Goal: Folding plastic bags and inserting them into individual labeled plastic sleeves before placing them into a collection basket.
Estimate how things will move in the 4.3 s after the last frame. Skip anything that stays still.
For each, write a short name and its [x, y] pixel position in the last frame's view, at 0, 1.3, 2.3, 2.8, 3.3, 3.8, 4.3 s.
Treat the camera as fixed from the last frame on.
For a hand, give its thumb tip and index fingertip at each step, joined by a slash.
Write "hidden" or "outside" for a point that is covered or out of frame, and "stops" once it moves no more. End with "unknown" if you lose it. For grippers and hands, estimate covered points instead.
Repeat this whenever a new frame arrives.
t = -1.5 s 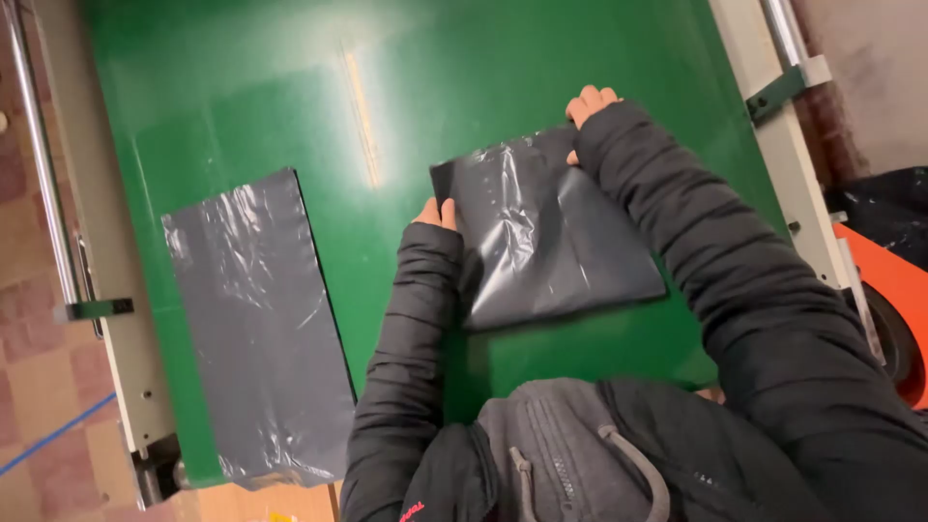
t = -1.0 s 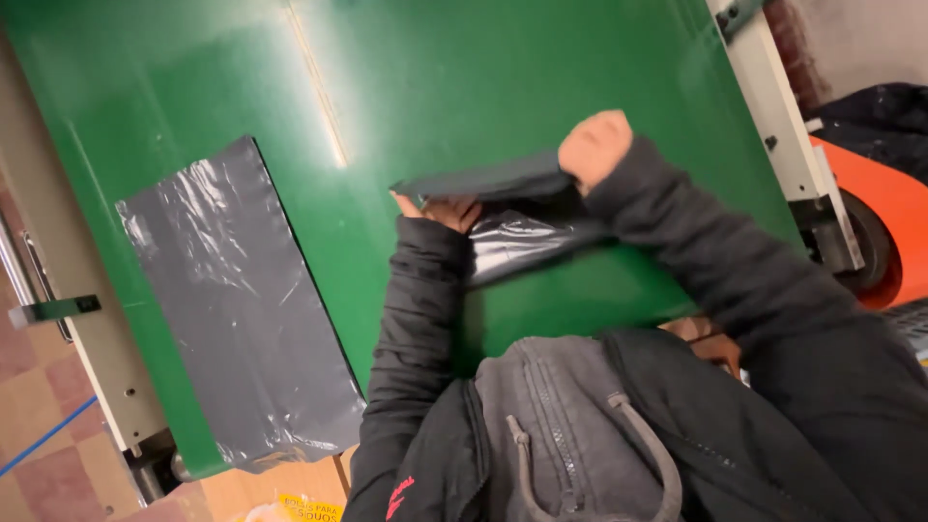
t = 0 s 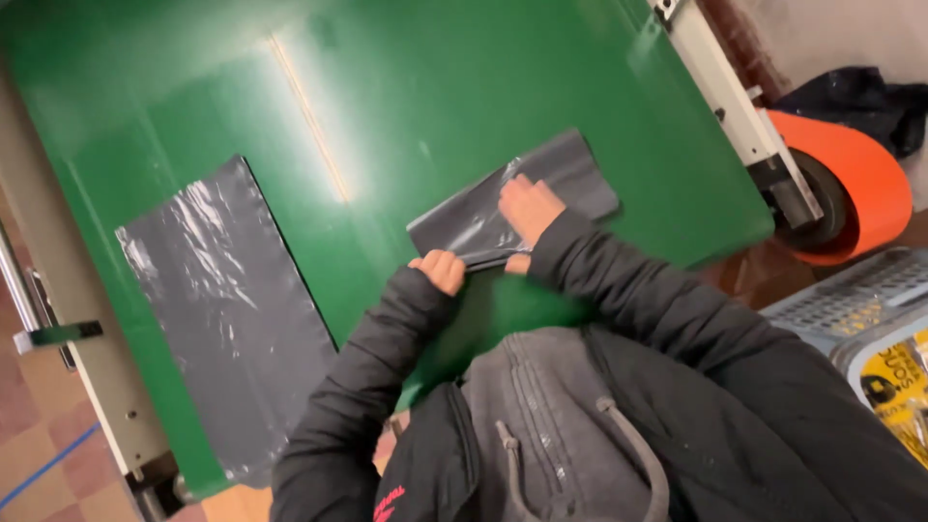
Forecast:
dark gray plastic bag: [510, 203] [529, 221] stops
dark gray plastic bag: [225, 319] [217, 386] [243, 310] [233, 310] [229, 371] [243, 376] [302, 322]
left hand: [460, 275]/[454, 263] [245, 490]/[247, 494] [182, 325]/[158, 318] [210, 313]/[220, 298] [210, 398]/[190, 378] [282, 435]/[281, 428] [270, 323]/[267, 327]
right hand: [510, 267]/[504, 203] [363, 427]/[327, 434] [252, 231]/[244, 210] [232, 248]/[221, 234] [292, 350]/[281, 354] [309, 418]/[275, 414] [357, 307]/[355, 308]

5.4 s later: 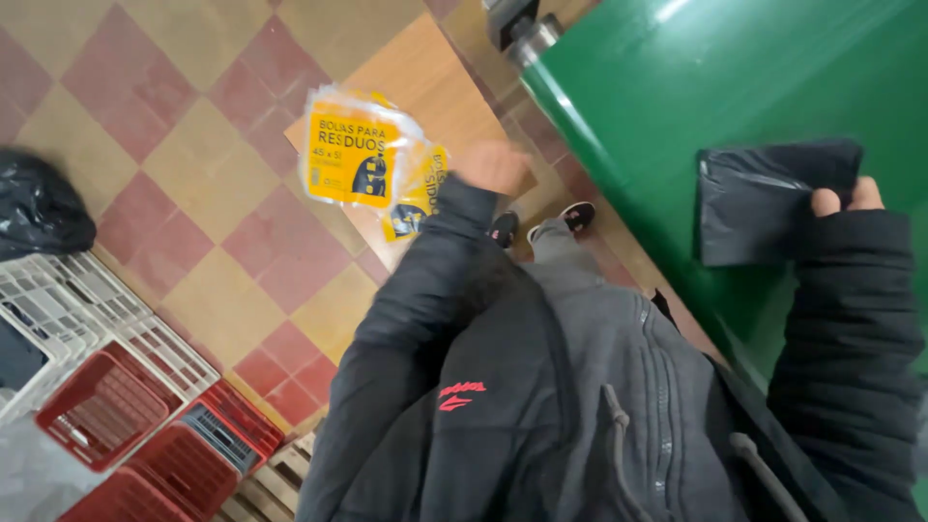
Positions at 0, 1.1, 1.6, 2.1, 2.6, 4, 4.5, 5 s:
dark gray plastic bag: [768, 203] [772, 334] [772, 331] [705, 284] [764, 306] hidden hidden hidden
yellow labeled plastic sleeve: [349, 152] [700, 114] [789, 179] [803, 193] [820, 200] [732, 224] [760, 186] [760, 186]
yellow labeled plastic sleeve: hidden [344, 150] [344, 150] [344, 150] [344, 150] [344, 150] [357, 137] [381, 141]
left hand: [518, 155]/[509, 162] [700, 182]/[699, 173] [764, 228]/[758, 222] [774, 255]/[786, 247] [799, 267]/[816, 262] [627, 212]/[615, 229] [399, 146]/[383, 153] [545, 148]/[547, 134]
right hand: [815, 192]/[827, 194] [832, 350]/[815, 311] [819, 352]/[824, 318] [749, 288]/[774, 277] [823, 287]/[839, 287] [814, 263]/[802, 266] unknown

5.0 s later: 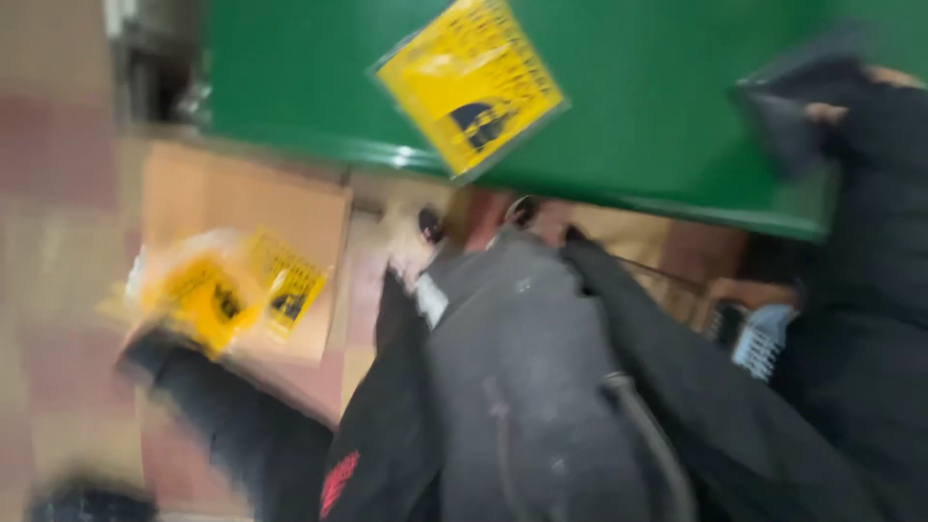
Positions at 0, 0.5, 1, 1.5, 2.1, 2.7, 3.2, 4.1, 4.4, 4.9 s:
dark gray plastic bag: hidden [783, 112] [753, 177] [726, 163] [669, 187] [704, 156] [704, 143] [575, 79] hidden hidden
yellow labeled plastic sleeve: [196, 297] [722, 61] [719, 59] [748, 48] [707, 58] [688, 66] [686, 59] [589, 66] [465, 81] [473, 75]
left hand: [337, 186]/[331, 174] [704, 115]/[705, 109] [707, 108]/[700, 105] [740, 124]/[750, 94] [749, 120]/[769, 106] [644, 142]/[619, 135] [609, 146]/[605, 139] [481, 120]/[473, 111] [475, 116]/[467, 67] [517, 135]/[512, 41]

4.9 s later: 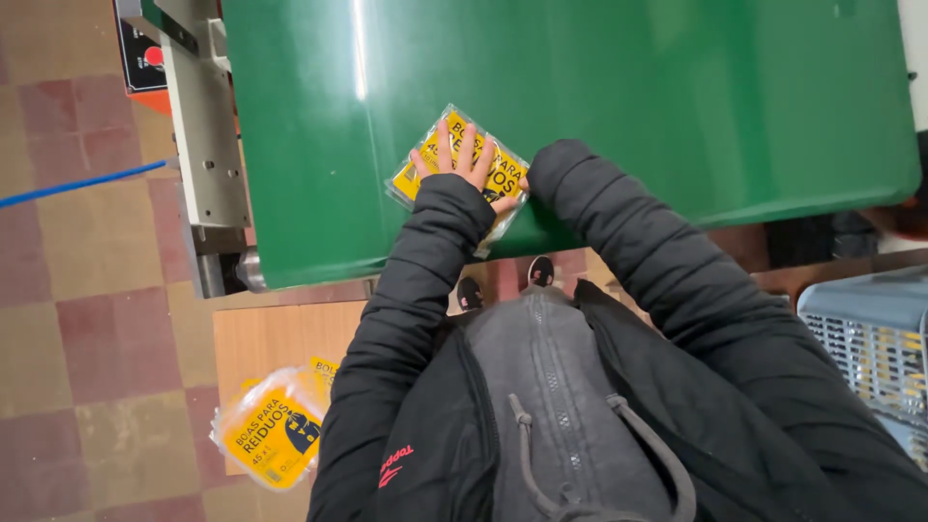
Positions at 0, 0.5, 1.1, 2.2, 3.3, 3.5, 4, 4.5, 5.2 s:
yellow labeled plastic sleeve: [457, 177] [642, 234] [726, 330] hidden hidden hidden hidden hidden hidden
yellow labeled plastic sleeve: [464, 171] [658, 232] [775, 344] [903, 445] hidden hidden hidden hidden hidden
dark gray plastic bag: hidden hidden hidden hidden outside outside [830, 81] outside outside
left hand: [514, 204]/[487, 138] [619, 212]/[612, 147] [715, 319]/[714, 305] [747, 351]/[745, 350] [616, 311]/[624, 269] [613, 292]/[617, 241] [699, 112]/[671, 72] [800, 256]/[790, 239] [649, 12]/[636, 10]
right hand: [525, 186]/[540, 180] [683, 243]/[686, 232] [868, 373]/[868, 365] outside/[927, 472] [666, 286]/[717, 240] [677, 271]/[740, 226] [712, 236]/[700, 226] [767, 263]/[736, 244] outside

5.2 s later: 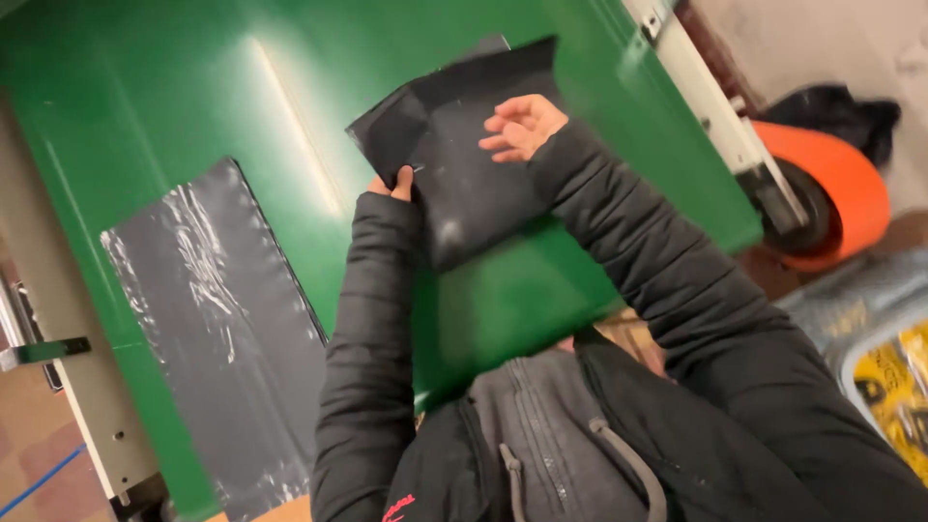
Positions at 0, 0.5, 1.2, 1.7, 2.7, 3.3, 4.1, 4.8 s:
dark gray plastic bag: [461, 149] [460, 121] [479, 166] [518, 179] [530, 191] stops
dark gray plastic bag: [225, 341] [225, 341] [225, 341] [225, 341] [233, 369] [243, 376] [274, 292] [262, 341]
left hand: [412, 173]/[408, 168] [410, 152]/[382, 144] [417, 228]/[390, 208] [502, 263]/[496, 258] [350, 471]/[306, 444] [221, 490]/[216, 480] [180, 294]/[192, 287] [224, 432]/[201, 420]
right hand: [508, 127]/[502, 112] [476, 81]/[469, 46] [551, 171]/[544, 171] [515, 269]/[487, 251] [402, 429]/[355, 411] [349, 411]/[346, 403] [250, 224]/[245, 209] [316, 337]/[303, 333]

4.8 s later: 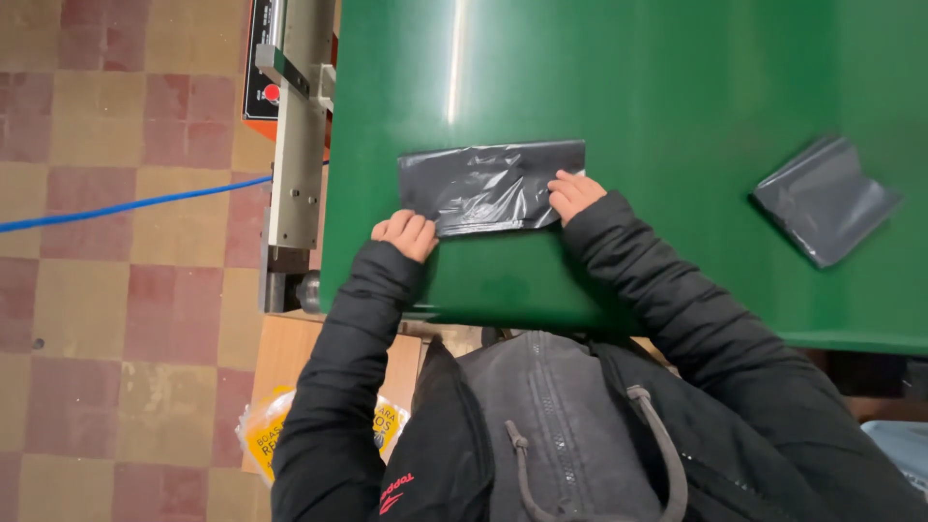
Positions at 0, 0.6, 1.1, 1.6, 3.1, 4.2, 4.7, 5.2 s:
dark gray plastic bag: [492, 187] [561, 188] [540, 204] [588, 226] [581, 292] [598, 309] hidden hidden
yellow labeled plastic sleeve: [271, 432] [271, 432] [271, 432] [297, 437] [544, 188] [577, 244] [475, 210] [557, 204]
left hand: [433, 247]/[428, 223] [523, 162]/[504, 184] [512, 215]/[510, 204] [331, 418]/[318, 428] [587, 232]/[587, 221] [555, 326]/[546, 323] [428, 328]/[423, 341] [317, 420]/[314, 425]
right hand: [553, 212]/[546, 201] [589, 207]/[569, 203] [568, 179]/[568, 166] [607, 214]/[601, 194] [598, 267]/[606, 243] [635, 278]/[644, 282] [516, 201]/[536, 220] [614, 176]/[623, 171]

